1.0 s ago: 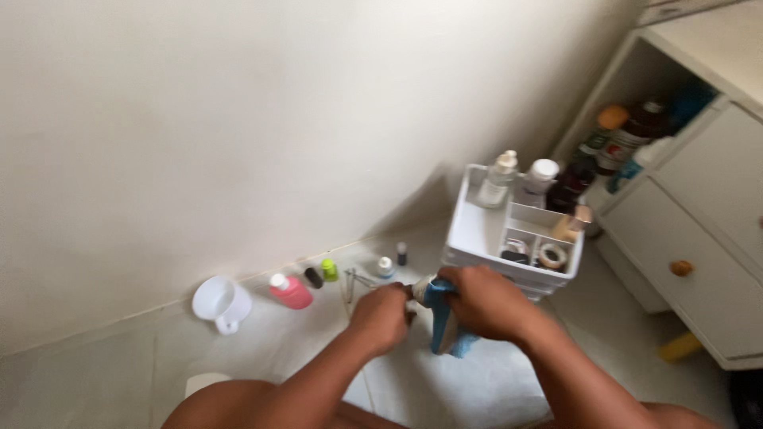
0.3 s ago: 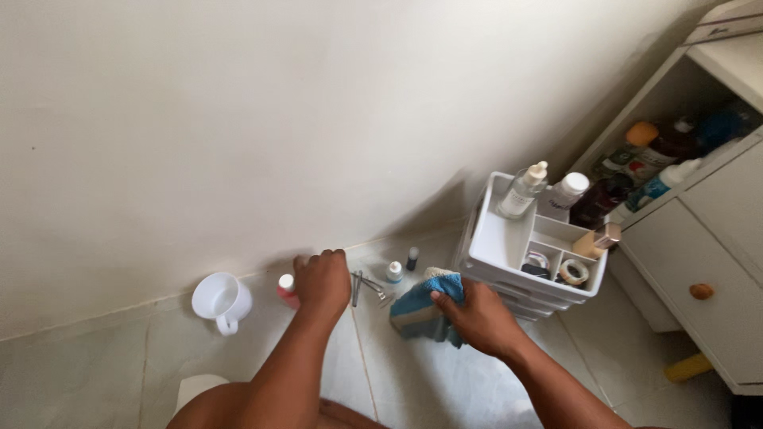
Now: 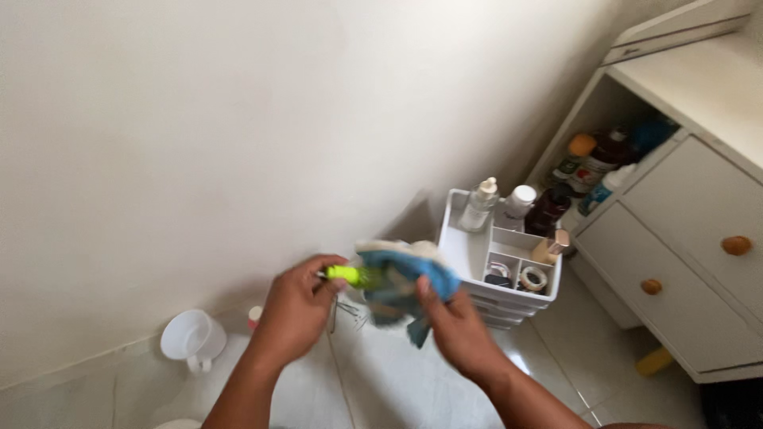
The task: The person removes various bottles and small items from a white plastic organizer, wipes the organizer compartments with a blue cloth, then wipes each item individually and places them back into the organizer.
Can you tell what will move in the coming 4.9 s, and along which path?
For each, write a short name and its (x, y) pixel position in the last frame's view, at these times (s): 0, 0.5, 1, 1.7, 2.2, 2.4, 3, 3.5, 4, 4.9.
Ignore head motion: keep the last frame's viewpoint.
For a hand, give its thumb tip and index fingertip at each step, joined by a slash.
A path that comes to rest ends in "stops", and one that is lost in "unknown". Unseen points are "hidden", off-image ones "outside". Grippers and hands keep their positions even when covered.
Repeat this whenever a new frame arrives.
blue and white striped cloth: (403, 284) (422, 290) (427, 278) (417, 275) (441, 259) (419, 276) (445, 302) (440, 313) (449, 289) (451, 289)
small lime green bottle: (352, 275) (399, 289) (400, 271) (381, 259) (392, 259) (401, 244) hidden hidden (418, 271) (427, 276)
left hand: (341, 283)/(345, 268) (408, 291)/(411, 282) (414, 281)/(418, 278) (394, 267)/(400, 260) (374, 251)/(407, 245) (397, 269)/(408, 255) (426, 312)/(431, 284) (418, 306)/(421, 276) (428, 291)/(412, 272) (431, 295)/(414, 276)
right hand: (422, 281)/(407, 273) (427, 271)/(423, 292) (431, 258)/(418, 278) (419, 281)/(412, 265) (477, 241)/(447, 265) (435, 262)/(419, 241) (457, 244)/(437, 262) (441, 247)/(431, 272) (453, 260)/(454, 260) (461, 262)/(454, 254)

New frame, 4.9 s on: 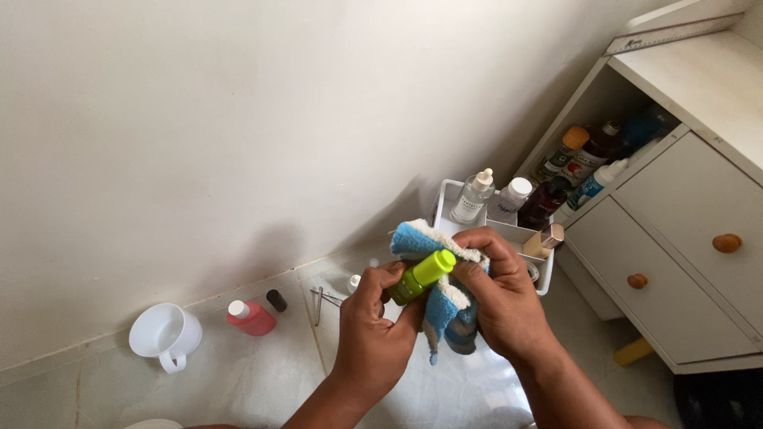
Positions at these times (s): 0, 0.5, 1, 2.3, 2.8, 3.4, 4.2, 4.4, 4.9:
blue and white striped cloth: (446, 290) (459, 273) (457, 333) (439, 328) (645, 306) (642, 299) (623, 302) stops
small lime green bottle: (421, 276) (421, 277) (426, 288) (413, 250) (498, 220) (531, 237) stops
left hand: (424, 296)/(408, 277) (431, 300)/(415, 281) (432, 320)/(440, 312) (436, 265)/(428, 244) (507, 234)/(509, 220) (529, 249)/(530, 221) (534, 251)/(535, 227) (534, 253)/(535, 224) (531, 256)/(530, 226)
right hand: (457, 261)/(449, 253) (465, 252)/(483, 246) (437, 279)/(407, 273) (444, 266)/(432, 263) (652, 230)/(634, 234) (655, 235)/(640, 241) (631, 239)/(618, 241) stops

